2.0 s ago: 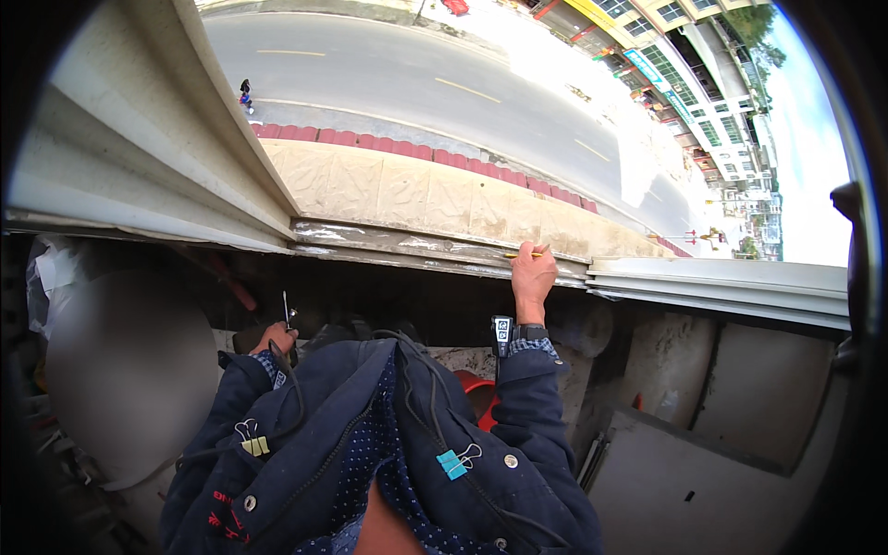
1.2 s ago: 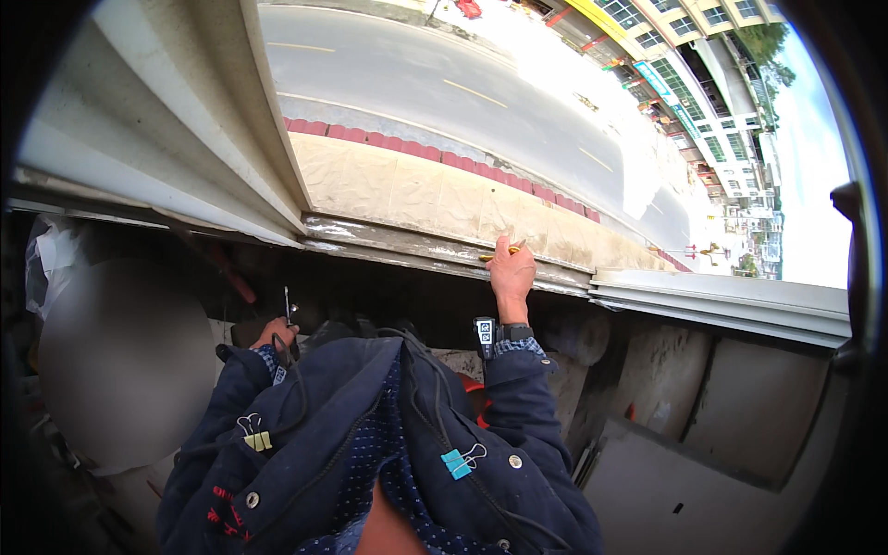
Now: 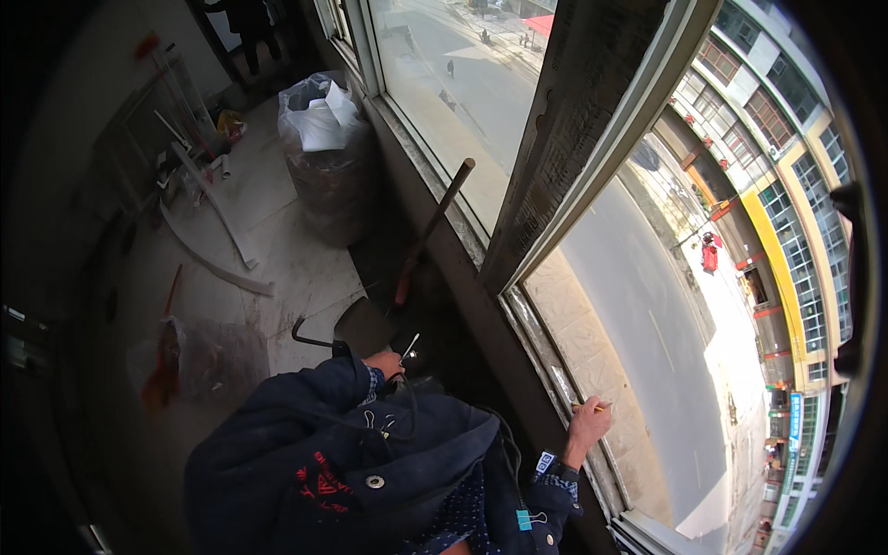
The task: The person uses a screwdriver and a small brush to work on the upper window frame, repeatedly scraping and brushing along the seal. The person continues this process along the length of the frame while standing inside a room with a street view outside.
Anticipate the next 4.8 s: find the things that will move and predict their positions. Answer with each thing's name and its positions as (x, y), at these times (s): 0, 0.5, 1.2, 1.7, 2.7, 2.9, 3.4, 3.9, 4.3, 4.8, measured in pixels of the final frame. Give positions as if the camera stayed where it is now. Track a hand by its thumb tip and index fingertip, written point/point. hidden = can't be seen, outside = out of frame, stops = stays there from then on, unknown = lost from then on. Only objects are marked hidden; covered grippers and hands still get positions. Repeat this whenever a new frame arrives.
small yellow scraper: (588, 407) (588, 401) (598, 450) (584, 431) (555, 366) (582, 391) (569, 366) (572, 369) (570, 393) (578, 407)
small thin brush: hidden hidden hidden hidden hidden (606, 394) (588, 363) (594, 369) (589, 390) hidden
right hand: (596, 396)/(587, 406) (597, 393)/(587, 401) (610, 437)/(594, 450) (591, 415)/(584, 430) (568, 345)/(553, 368) (597, 373)/(582, 394) (578, 348)/(571, 368) (584, 352)/(572, 370) (580, 372)/(574, 397) (584, 389)/(578, 411)

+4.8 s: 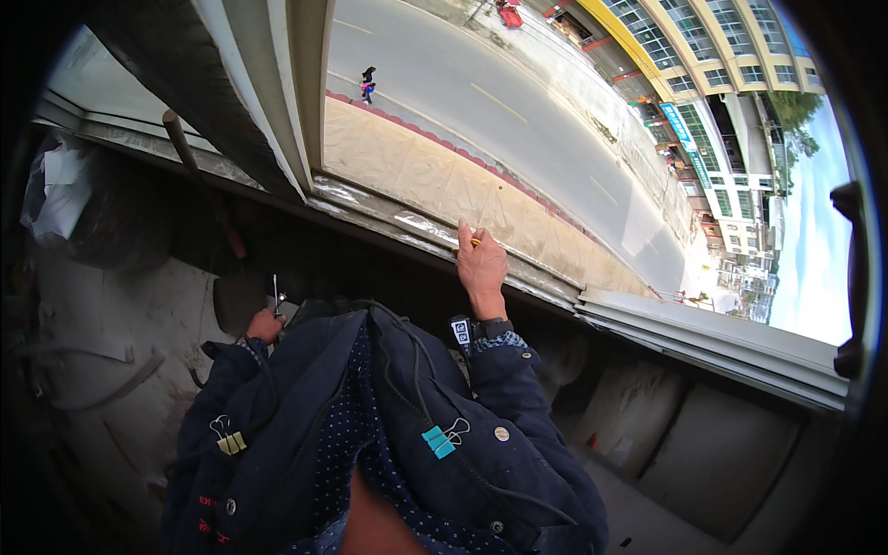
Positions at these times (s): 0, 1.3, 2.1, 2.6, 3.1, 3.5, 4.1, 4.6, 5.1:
screwdriver with black and yellow handle: (276, 298) (273, 277) (266, 276) (265, 286) (269, 304) (275, 309) (272, 264) (336, 222) (362, 236)
small yellow scraper: (469, 241) (492, 270) (449, 227) (435, 217) (416, 212) (438, 229) (415, 227) (377, 244) (368, 260)
narrow metal putty knife: hidden hidden hidden hidden hidden hidden (278, 267) (334, 225) (350, 243)
small thin brush: hidden hidden hidden hidden (434, 200) (458, 215) (447, 221) hidden hidden
left hand: (284, 316)/(275, 316) (277, 293)/(266, 290) (271, 294)/(261, 292) (271, 302)/(261, 302) (278, 320)/(266, 319) (287, 326)/(274, 326) (282, 288)/(269, 287) (348, 253)/(344, 244) (359, 272)/(355, 255)
right hand: (462, 223)/(471, 243) (494, 254)/(490, 263) (454, 204)/(450, 226) (434, 195)/(434, 216) (414, 189)/(416, 209) (435, 204)/(436, 228) (422, 214)/(415, 230) (377, 237)/(374, 247) (359, 256)/(363, 248)

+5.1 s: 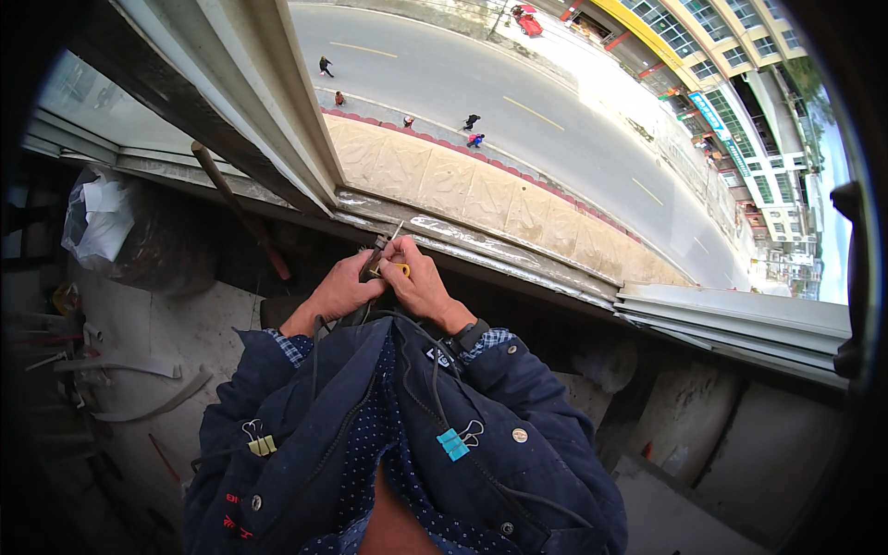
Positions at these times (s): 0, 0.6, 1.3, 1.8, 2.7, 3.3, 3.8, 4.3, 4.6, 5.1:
screwdriver with black and yellow handle: (387, 246) (380, 260) (369, 272) (363, 280) (348, 279) (341, 284) (329, 287) (322, 285) (324, 285) (321, 297)
small yellow scraper: (394, 268) (384, 285) (386, 291) (367, 296) (351, 295) (346, 302) (334, 304) (325, 303) stops
narrow metal putty knife: (376, 253) (377, 263) (373, 267) (446, 236) (450, 238) (436, 224) (379, 208) (374, 204) (379, 206) (413, 238)
small thin brush: hidden (476, 218) hidden hidden hidden hidden (386, 204) hidden hidden hidden
left hand: (386, 279)/(383, 264) (376, 291)/(365, 280) (384, 297)/(372, 280) (358, 300)/(350, 290) (345, 299)/(338, 292) (339, 305)/(331, 298) (331, 307)/(321, 301) (324, 307)/(314, 300) (323, 307)/(314, 300) (324, 313)/(316, 308)
right hand: (384, 263)/(388, 256) (457, 205)/(444, 221) (395, 277)/(396, 267) (460, 244)/(460, 240) (461, 249)/(465, 250) (445, 233)/(449, 232) (395, 219)/(397, 219) (385, 215)/(387, 216) (389, 215)/(395, 218) (429, 249)/(431, 251)

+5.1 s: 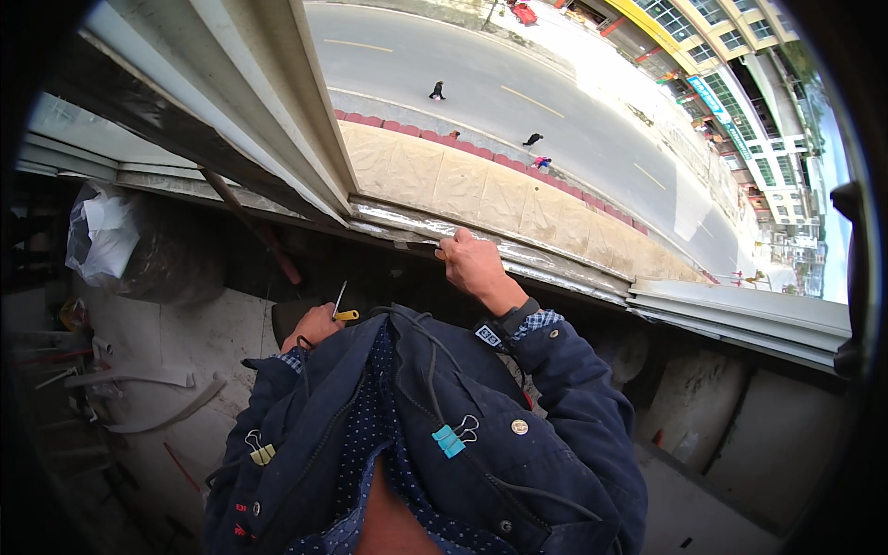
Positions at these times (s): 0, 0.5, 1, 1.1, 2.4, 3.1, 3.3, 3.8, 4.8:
screwdriver with black and yellow handle: (337, 304) (340, 302) (335, 302) (335, 302) (339, 304) (332, 307) (331, 305) (332, 305) (319, 297)
small yellow scraper: (344, 316) (346, 316) (342, 315) (342, 315) (345, 317) (339, 319) (338, 318) (338, 318) (327, 305)
narrow metal putty knife: (430, 244) (474, 236) (422, 218) (415, 217) (433, 250) (398, 216) (381, 211) (398, 214) (413, 244)
small thin brush: hidden hidden (430, 213) (424, 213) (445, 256) (404, 210) (385, 203) (405, 206) (432, 248)
right hand: (447, 255)/(449, 256) (481, 243)/(487, 245) (436, 228)/(441, 229) (429, 226)/(435, 228) (445, 256)/(451, 256) (412, 223)/(413, 222) (396, 218)/(398, 217) (406, 218)/(413, 219) (424, 249)/(432, 252)

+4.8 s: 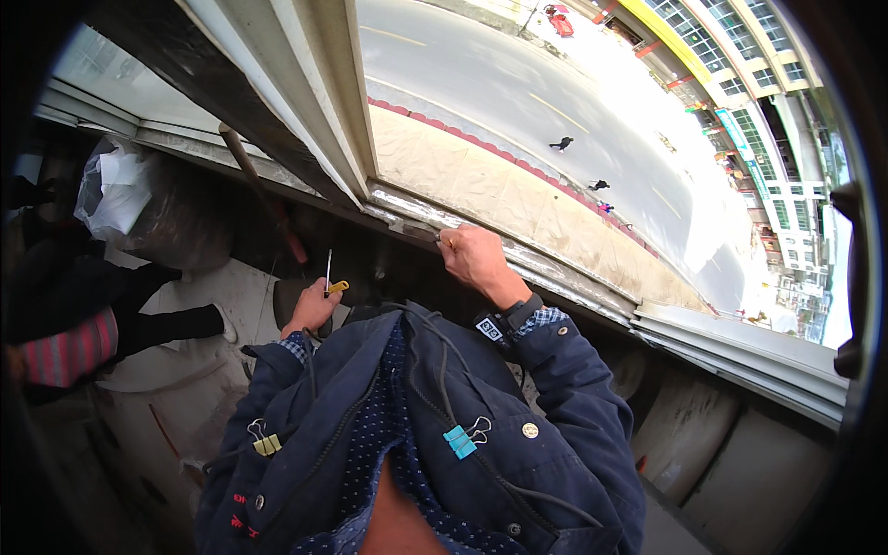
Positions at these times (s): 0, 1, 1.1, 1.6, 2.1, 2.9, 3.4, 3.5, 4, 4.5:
screwdriver with black and yellow handle: (327, 279) (306, 276) (309, 275) (316, 262) (312, 261) (295, 249) stops
small yellow scraper: (334, 287) (315, 283) (316, 281) (323, 266) (317, 268) (301, 256) stops
narrow metal putty knife: (430, 237) (392, 195) (402, 198) (466, 242) (465, 230) (432, 212) (390, 195) (390, 193) (390, 197) (398, 201)
small thin brush: (448, 244) (401, 190) hidden hidden hidden (444, 207) (396, 188) (396, 188) (399, 193) (409, 216)
left hand: (338, 293)/(328, 292) (324, 283)/(319, 290) (324, 281)/(319, 288) (330, 267)/(325, 274) (326, 270)/(319, 276) (306, 261)/(298, 265) stops
right hand: (441, 244)/(448, 248) (400, 202)/(405, 205) (409, 206)/(415, 208) (474, 252)/(479, 253) (474, 238)/(480, 245) (438, 221)/(446, 225) (400, 202)/(403, 203) (398, 200)/(403, 204) (403, 207)/(407, 208) (407, 214)/(409, 208)

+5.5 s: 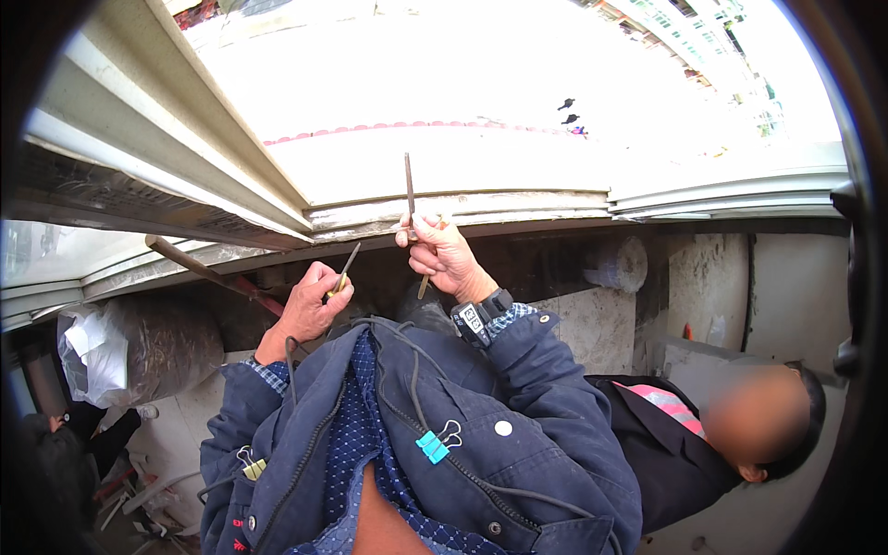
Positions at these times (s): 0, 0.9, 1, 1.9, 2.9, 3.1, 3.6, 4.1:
screwdriver with black and yellow handle: (341, 275) (358, 266) (357, 266) (339, 268) (331, 287) (330, 287) (329, 287) (322, 293)
small yellow scraper: (339, 284) (356, 229) (356, 228) (329, 235) (316, 259) (317, 259) (318, 259) (309, 270)
narrow metal putty knife: (411, 204) (365, 241) (365, 241) (346, 248) (336, 269) (337, 268) (335, 270) (327, 279)
small thin brush: (429, 268) (454, 255) (446, 276) (409, 265) (408, 224) (423, 228) (397, 225) (374, 226)
left hand: (348, 293)/(344, 287) (376, 242)/(373, 254) (375, 243)/(371, 255) (353, 243)/(358, 258) (344, 266)/(349, 271) (343, 265)/(349, 272) (344, 266)/(349, 273) (334, 277)/(339, 281)
right hand: (419, 218)/(405, 225) (446, 237)/(426, 260) (434, 264)/(423, 288) (413, 270)/(405, 282) (418, 229)/(416, 231) (430, 230)/(435, 238) (406, 224)/(409, 233) (385, 225)/(389, 234)

